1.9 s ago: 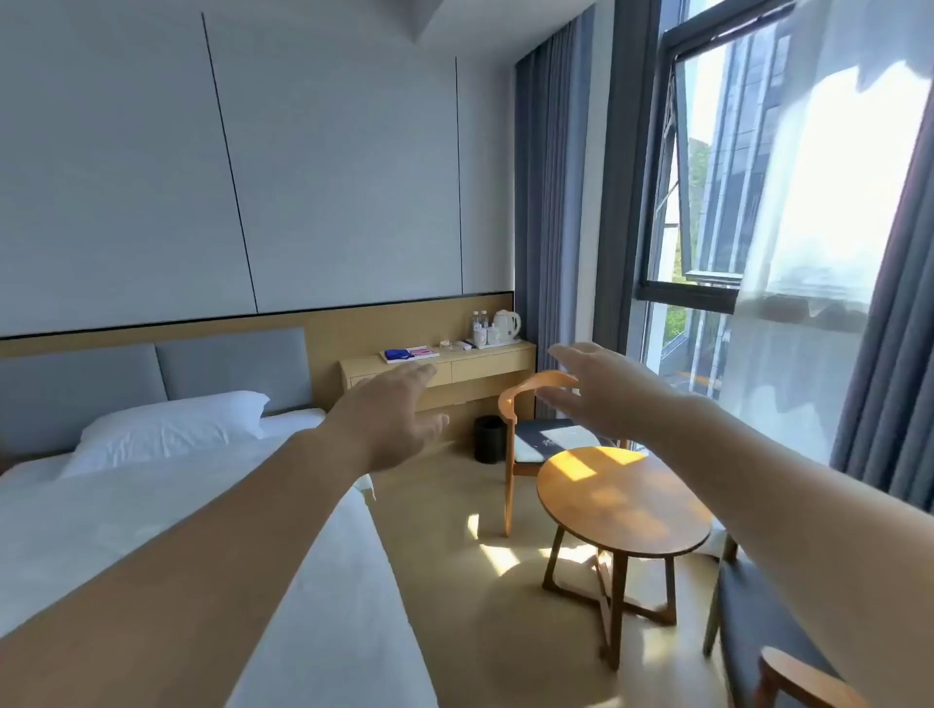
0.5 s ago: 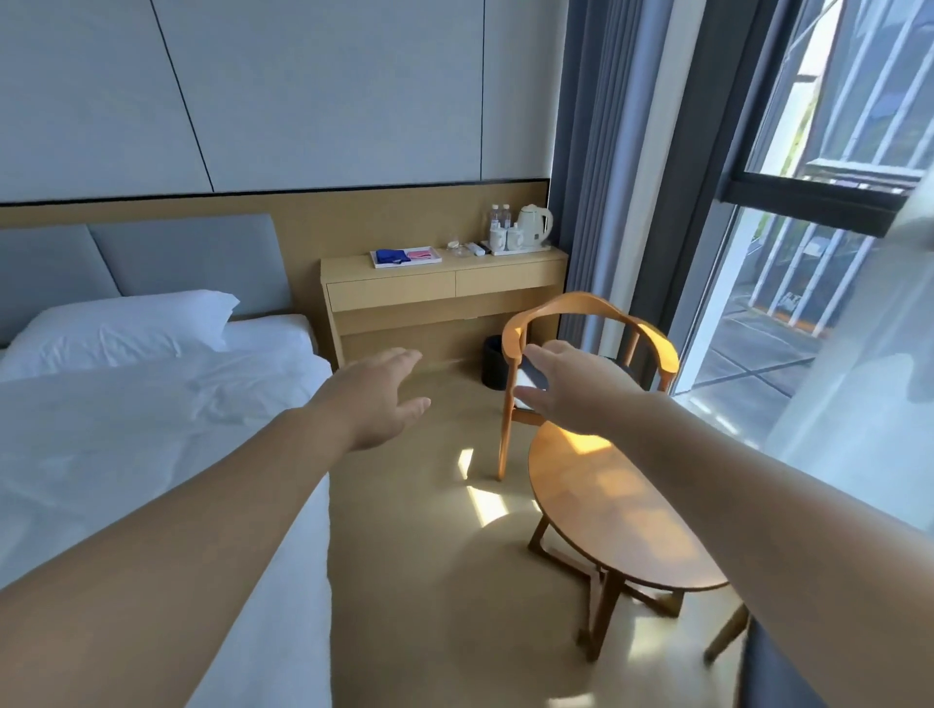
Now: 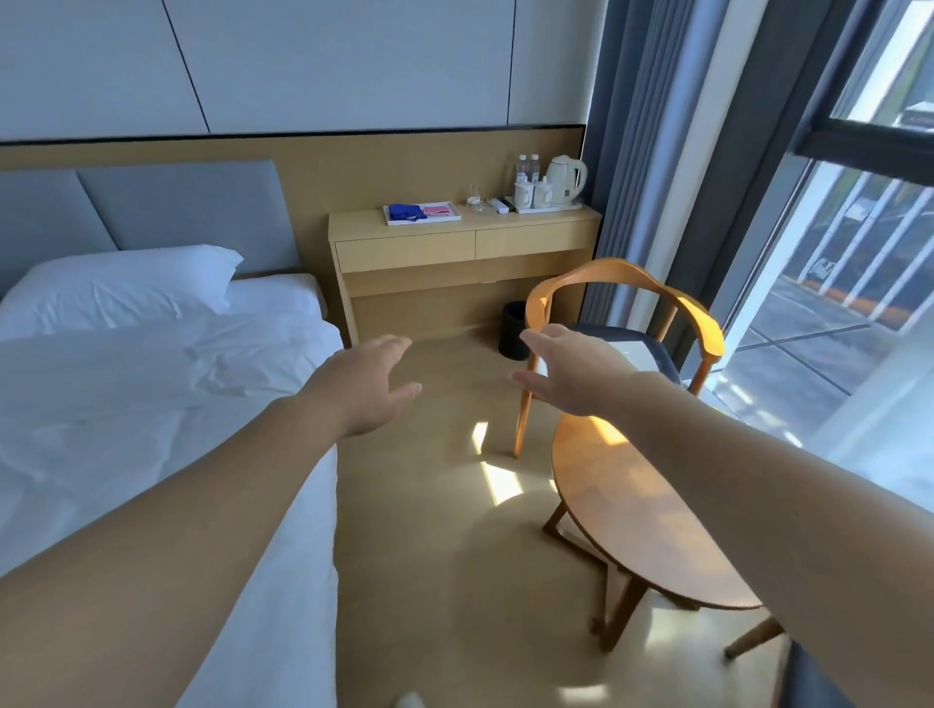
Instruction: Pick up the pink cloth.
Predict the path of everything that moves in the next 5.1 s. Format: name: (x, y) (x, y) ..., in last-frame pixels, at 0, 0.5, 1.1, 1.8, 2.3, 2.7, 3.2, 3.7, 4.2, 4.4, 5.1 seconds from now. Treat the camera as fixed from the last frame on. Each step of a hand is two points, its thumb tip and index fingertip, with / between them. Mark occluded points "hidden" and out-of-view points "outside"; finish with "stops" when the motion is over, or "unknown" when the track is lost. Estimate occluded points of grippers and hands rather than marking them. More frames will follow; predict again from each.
left hand: (420, 381)/(408, 330) (373, 312)/(370, 279) (384, 272)/(377, 250) (416, 238)/(409, 225) (396, 227)/(392, 219) (395, 221)/(393, 214) (412, 201)/(408, 195) (416, 192)/(412, 187) (415, 193)/(416, 189) (418, 196)/(419, 192) (423, 197)/(424, 192)
right hand: (509, 371)/(521, 335) (445, 305)/(463, 290) (442, 270)/(454, 256) (455, 241)/(463, 237) (435, 232)/(444, 228) (431, 223)/(441, 219) (443, 204)/(449, 201) (442, 200)/(446, 198) (435, 203)/(441, 200) (434, 206)/(438, 201) (444, 204)/(435, 206)

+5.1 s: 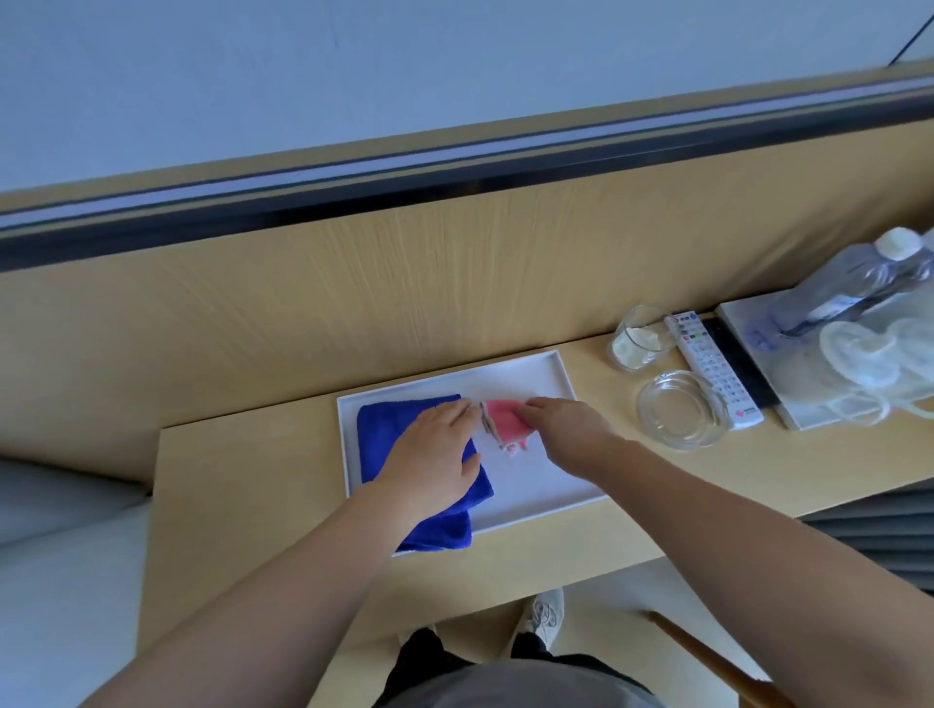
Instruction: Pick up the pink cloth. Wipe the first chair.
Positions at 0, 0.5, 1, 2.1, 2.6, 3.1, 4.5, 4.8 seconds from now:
pink cloth: (508, 422) (554, 403) (604, 426) outside outside outside outside outside
left hand: (481, 445)/(480, 396) (530, 400)/(544, 389) (600, 387)/(592, 384) outside outside outside outside outside
right hand: (548, 424)/(512, 407) (573, 405)/(548, 378) (658, 399)/(634, 402) outside outside outside outside outside

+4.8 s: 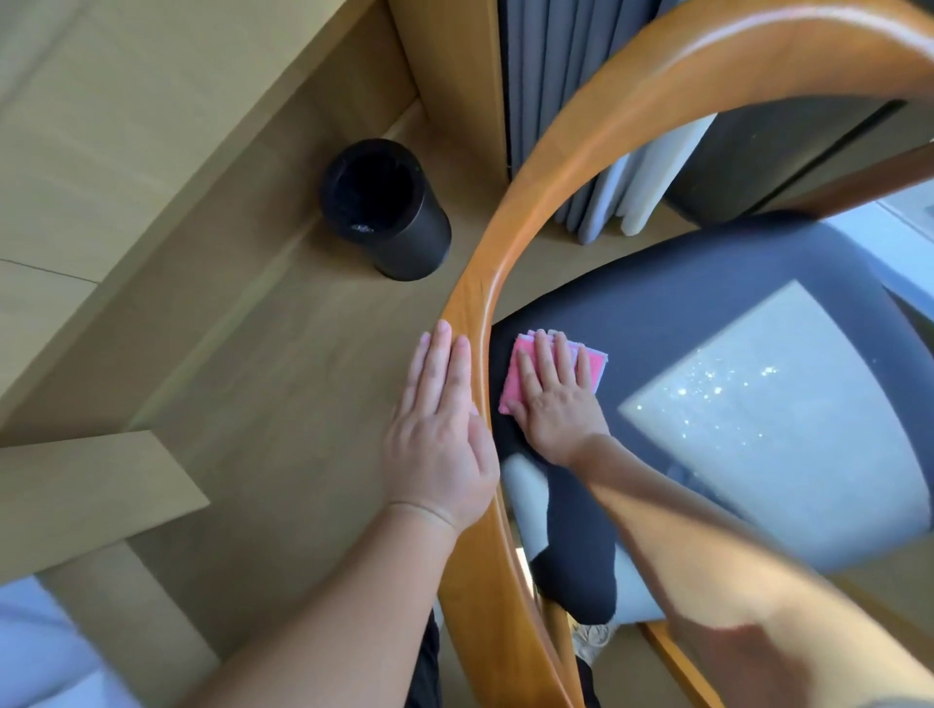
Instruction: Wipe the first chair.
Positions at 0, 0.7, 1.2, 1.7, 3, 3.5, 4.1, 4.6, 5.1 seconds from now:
pink cloth: (552, 374) (531, 380) (543, 428) (547, 334) (562, 330) (583, 490) (600, 490) (567, 315) (638, 423)
left hand: (466, 405)/(458, 335) (468, 406)/(458, 333) (477, 411)/(470, 335) (482, 413)/(474, 336) (507, 447)/(524, 421) (516, 456)/(525, 431) (516, 454)/(517, 441) (514, 449)/(510, 452) (519, 460)/(519, 454)
right hand: (512, 398)/(528, 349) (493, 404)/(496, 355) (516, 452)/(514, 400) (526, 358)/(543, 310) (551, 341)/(557, 304) (585, 509)/(577, 468) (602, 508)/(602, 466) (543, 324)/(563, 289) (615, 432)/(634, 401)

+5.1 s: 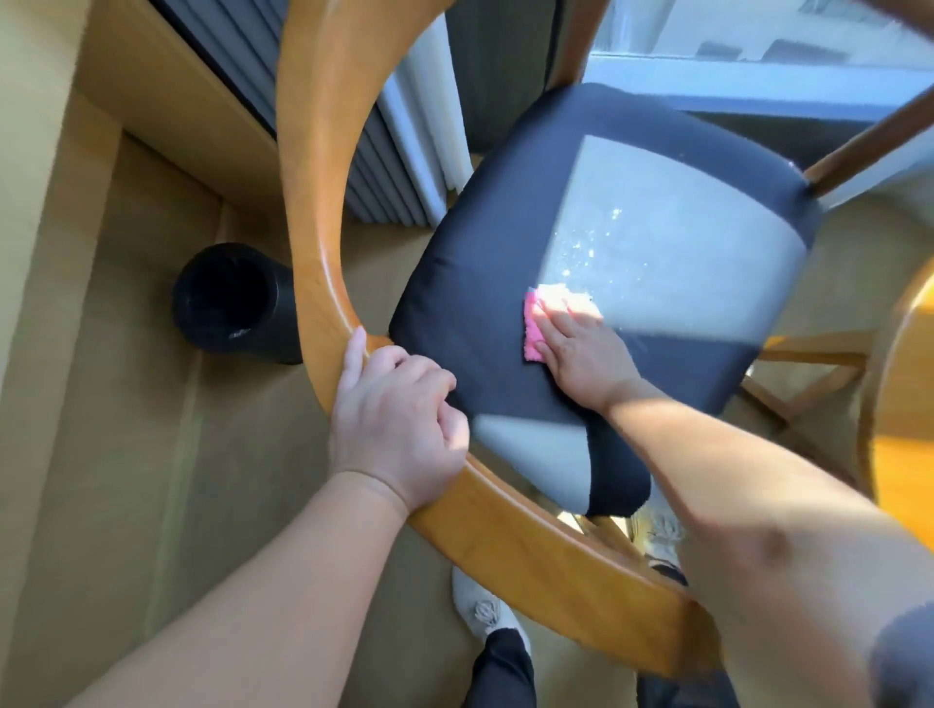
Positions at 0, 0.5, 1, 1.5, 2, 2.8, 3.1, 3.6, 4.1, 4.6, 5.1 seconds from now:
pink cloth: (552, 323) (652, 386) (468, 272) (488, 261) (682, 359) (502, 260) (477, 227) (575, 245) (715, 336) (845, 402) outside
left hand: (444, 402)/(448, 402) (460, 405)/(458, 391) (446, 401)/(452, 385) (444, 405)/(454, 396) (464, 410)/(466, 393) (442, 402)/(451, 381) (446, 406)/(456, 381) (455, 407)/(459, 390) (462, 405)/(464, 389) (624, 473)/(625, 417) outside
right hand: (538, 342)/(537, 308) (634, 408)/(646, 368) (437, 293)/(447, 254) (474, 270)/(477, 228) (677, 374)/(694, 331) (475, 268)/(479, 233) (441, 235)/(460, 206) (572, 255)/(582, 221) (715, 357)/(735, 319) (909, 368)/(834, 376) outside

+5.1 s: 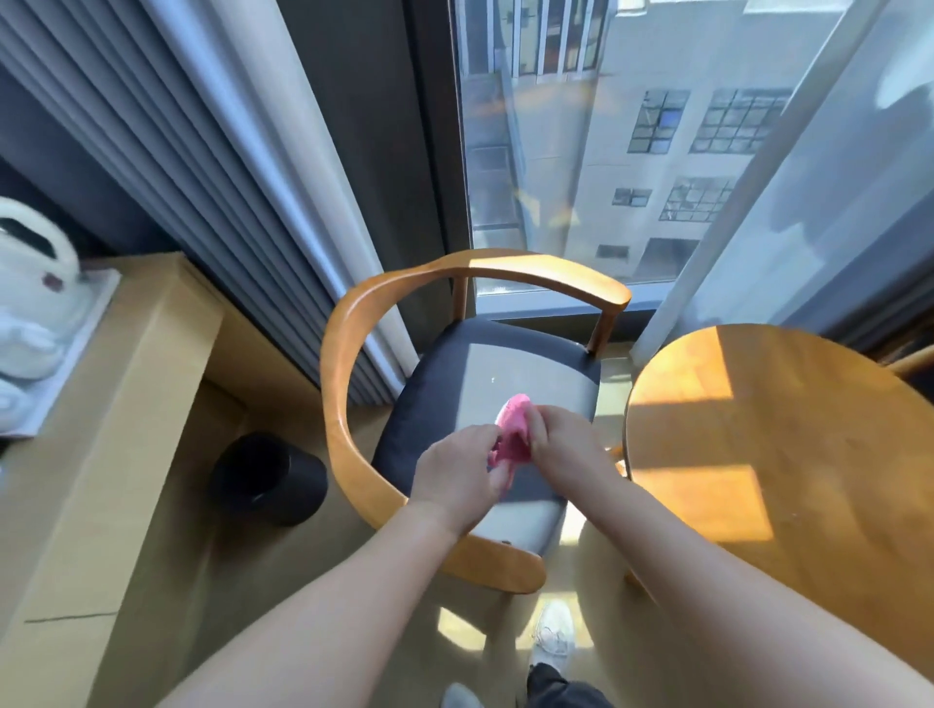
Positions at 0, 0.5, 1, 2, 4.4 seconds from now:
pink cloth: (514, 429) (487, 414) (408, 371) (447, 346) (510, 347)
left hand: (513, 455)/(505, 452) (444, 399)/(456, 403) (412, 343)/(404, 361) (449, 298)/(456, 300) (499, 271)/(520, 259)
right hand: (527, 403)/(521, 438) (509, 424)/(509, 429) (423, 357)/(423, 377) (460, 368)/(467, 360) (500, 336)/(512, 327)

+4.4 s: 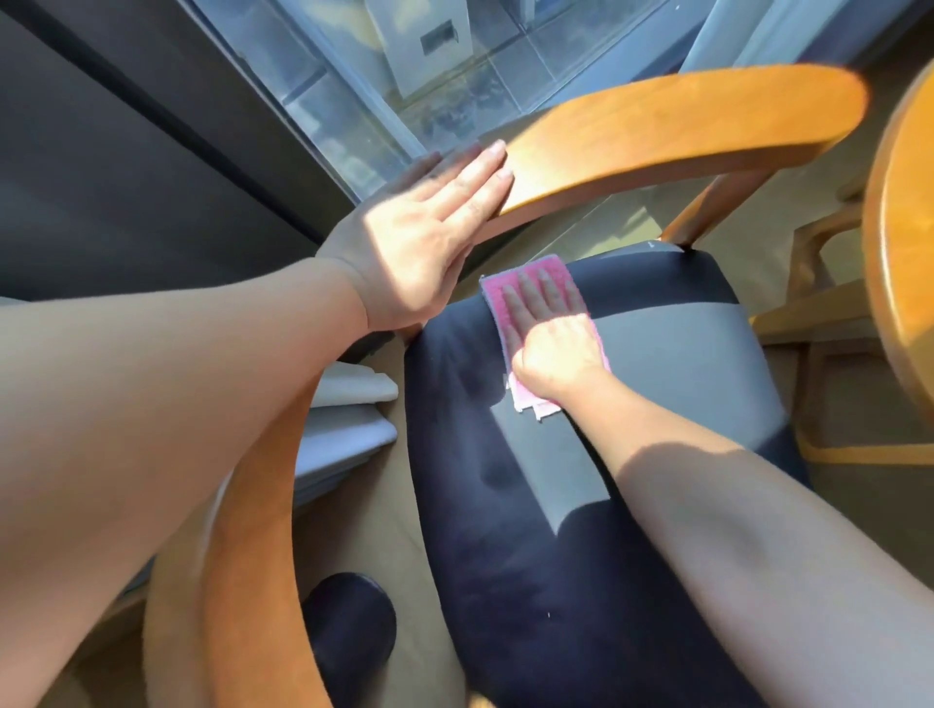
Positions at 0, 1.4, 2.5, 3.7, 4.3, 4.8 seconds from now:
pink cloth: (540, 328) (613, 296) (727, 394) (757, 461) (602, 537) (575, 640)
left hand: (471, 230)/(505, 160) (595, 178)/(623, 115) (579, 186)/(624, 113) (516, 364)/(545, 305) outside outside
right hand: (514, 324)/(514, 286) (586, 277)/(591, 258) (707, 386)/(714, 352) (727, 462)/(750, 410) (584, 564)/(554, 504) (599, 669)/(537, 646)

